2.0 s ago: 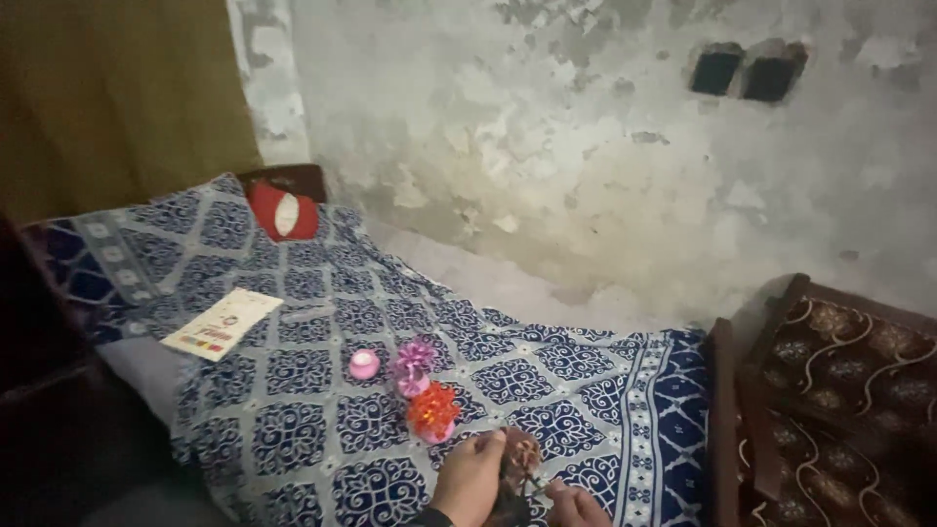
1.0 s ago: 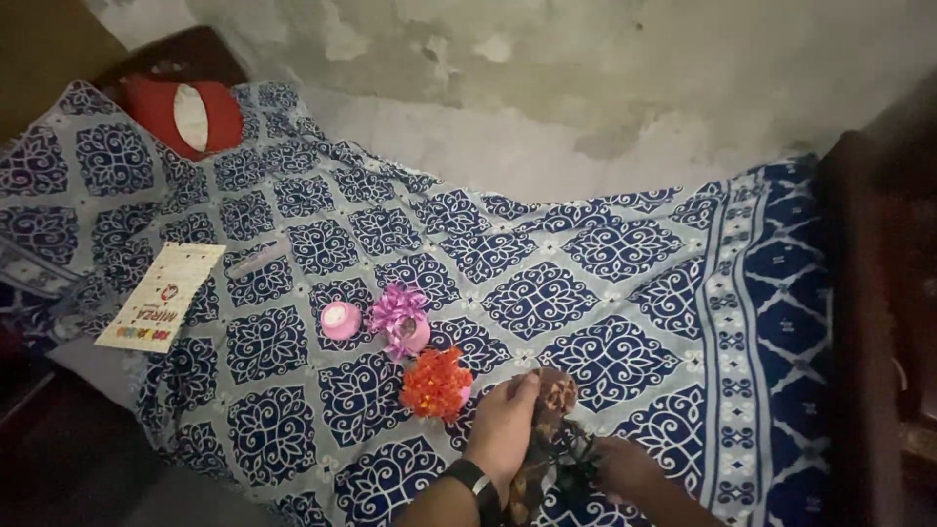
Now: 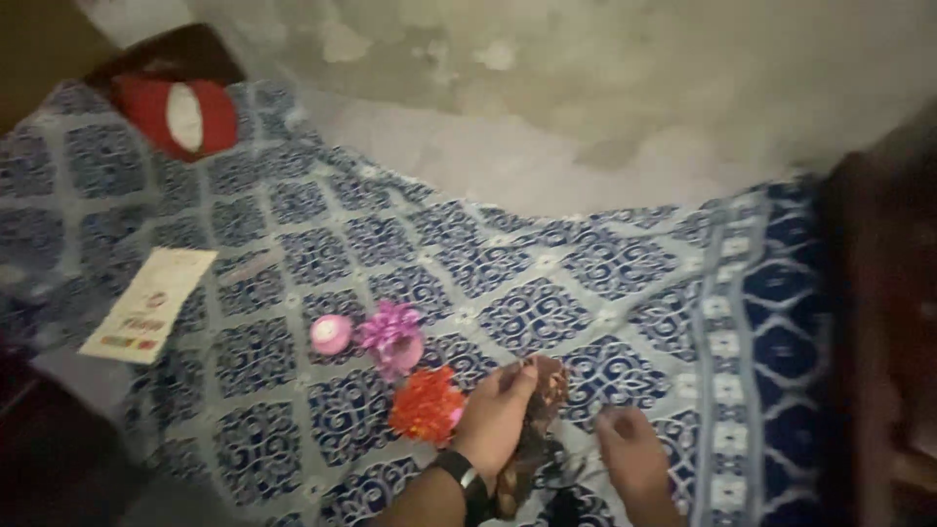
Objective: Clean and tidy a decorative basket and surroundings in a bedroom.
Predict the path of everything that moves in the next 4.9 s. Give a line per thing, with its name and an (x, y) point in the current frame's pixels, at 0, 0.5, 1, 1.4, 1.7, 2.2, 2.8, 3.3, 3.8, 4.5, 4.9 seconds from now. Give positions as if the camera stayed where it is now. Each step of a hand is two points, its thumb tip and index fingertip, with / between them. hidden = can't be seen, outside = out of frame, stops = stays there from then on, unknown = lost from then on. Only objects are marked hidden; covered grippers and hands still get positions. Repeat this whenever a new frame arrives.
brown patterned cloth: (536, 425) (589, 350) (602, 325) (640, 379) (630, 405) outside hidden hidden hidden hidden hidden
small metal nail clipper: (602, 411) (616, 369) (654, 252) (703, 316) (756, 386) outside hidden hidden hidden hidden hidden
left hand: (530, 369)/(540, 377) (634, 284)/(638, 276) (641, 211)/(623, 224) (691, 263)/(657, 258) (686, 270)/(683, 270) unknown
right hand: (600, 422)/(605, 432) (623, 334)/(627, 309) (655, 288)/(645, 279) (717, 299)/(635, 285) (817, 410)/(747, 397) outside unknown

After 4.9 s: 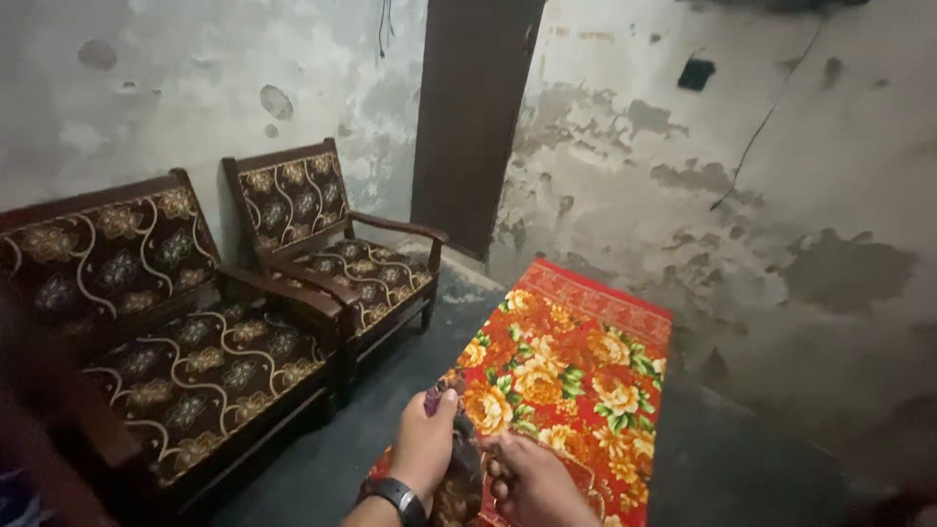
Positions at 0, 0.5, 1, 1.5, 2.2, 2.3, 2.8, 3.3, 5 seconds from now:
brown patterned cloth: (461, 461) (492, 498) (492, 498) (490, 504) outside outside outside outside outside
small metal nail clipper: (493, 451) (544, 490) (528, 501) hidden hidden hidden hidden hidden hidden
left hand: (451, 393)/(453, 406) (477, 436)/(476, 443) (476, 448)/(478, 452) (471, 453)/(472, 460) (433, 486)/(432, 493) (406, 510)/(406, 514) outside unknown
right hand: (505, 438)/(490, 451) (542, 509)/(536, 496) (537, 516)/(537, 513) (537, 509)/(537, 510) (453, 516)/(447, 505) outside/(418, 522) outside outside unknown

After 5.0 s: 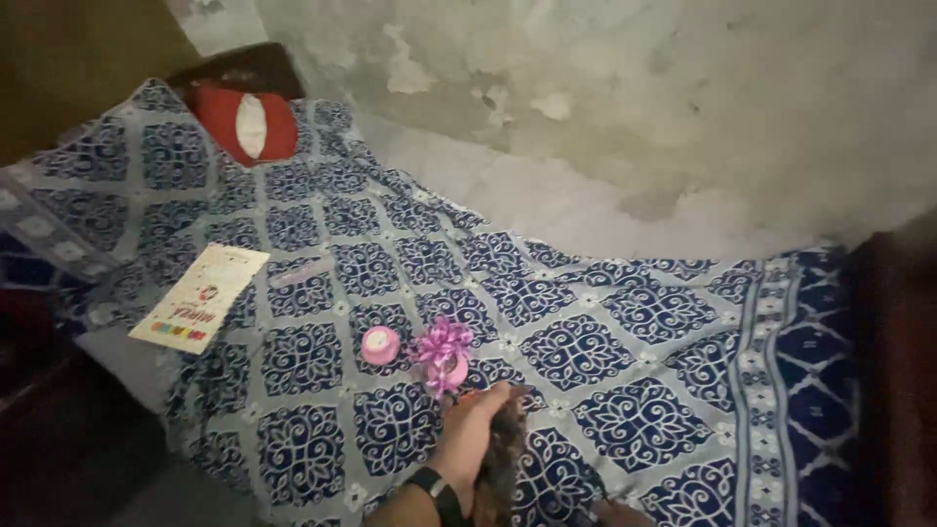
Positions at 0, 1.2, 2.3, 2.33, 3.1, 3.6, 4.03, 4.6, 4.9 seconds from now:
brown patterned cloth: (502, 454) (608, 379) (687, 387) (694, 395) (707, 385) outside (799, 388) (885, 426) outside
black sunglasses: hidden (688, 414) (897, 303) (908, 308) outside outside outside outside outside
left hand: (500, 388)/(521, 399) (628, 274)/(643, 309) (722, 257)/(742, 296) (733, 263)/(752, 302) (737, 282)/(728, 315) outside outside outside outside

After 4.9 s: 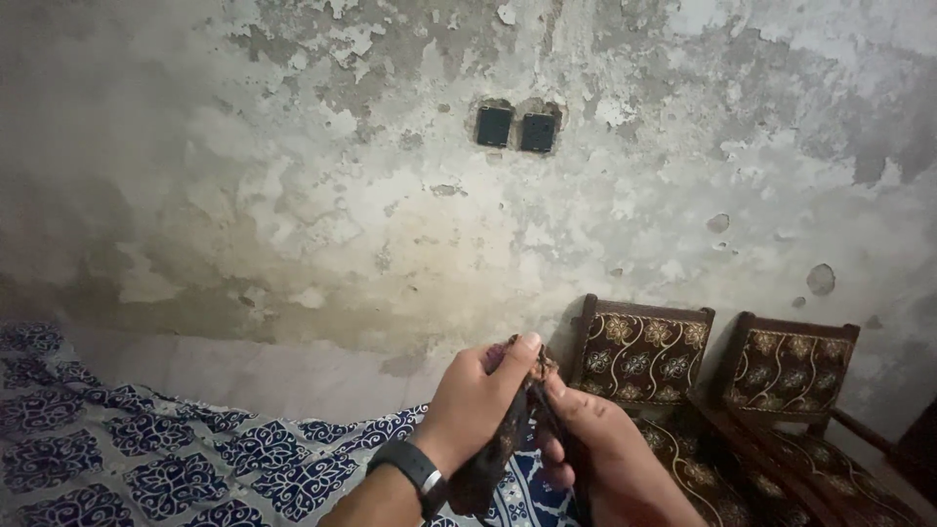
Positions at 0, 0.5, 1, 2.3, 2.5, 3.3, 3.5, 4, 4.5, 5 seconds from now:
brown patterned cloth: (492, 446) (495, 453) (490, 454) outside outside outside hidden hidden outside outside
black sunglasses: (548, 417) (608, 440) (639, 425) outside outside outside hidden hidden outside outside
left hand: (532, 341)/(543, 381) (530, 363)/(535, 397) (515, 372)/(520, 404) (690, 503)/outside outside unknown
right hand: (553, 381)/(540, 416) (625, 364)/(606, 406) (671, 383)/(652, 422) (916, 491)/(852, 482) outside outside unknown

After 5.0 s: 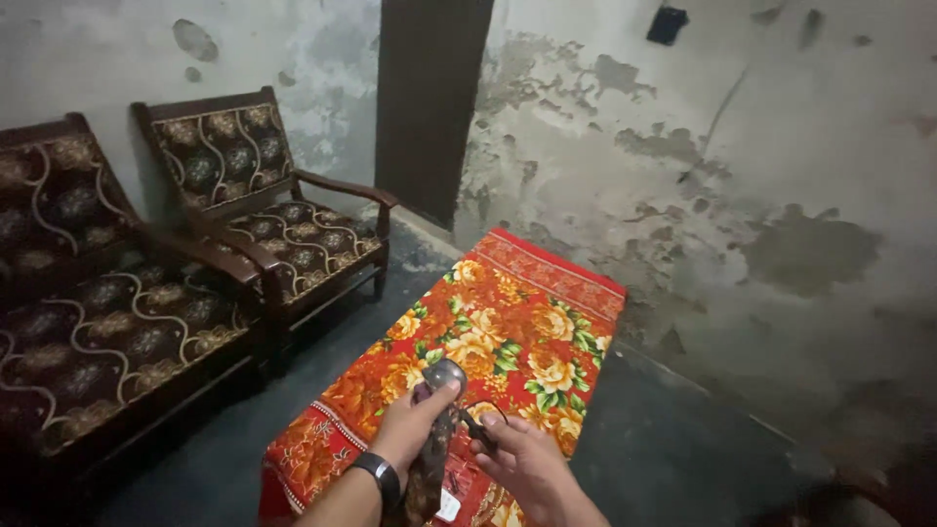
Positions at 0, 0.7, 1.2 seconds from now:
brown patterned cloth: (429, 461) (425, 491) outside
black sunglasses: (460, 404) (456, 454) (439, 462)
left hand: (453, 383)/(453, 391) (409, 431)/(417, 448) (409, 460)/(420, 474)
right hand: (493, 418)/(484, 421) (468, 460)/(469, 469) (452, 474)/(450, 471)

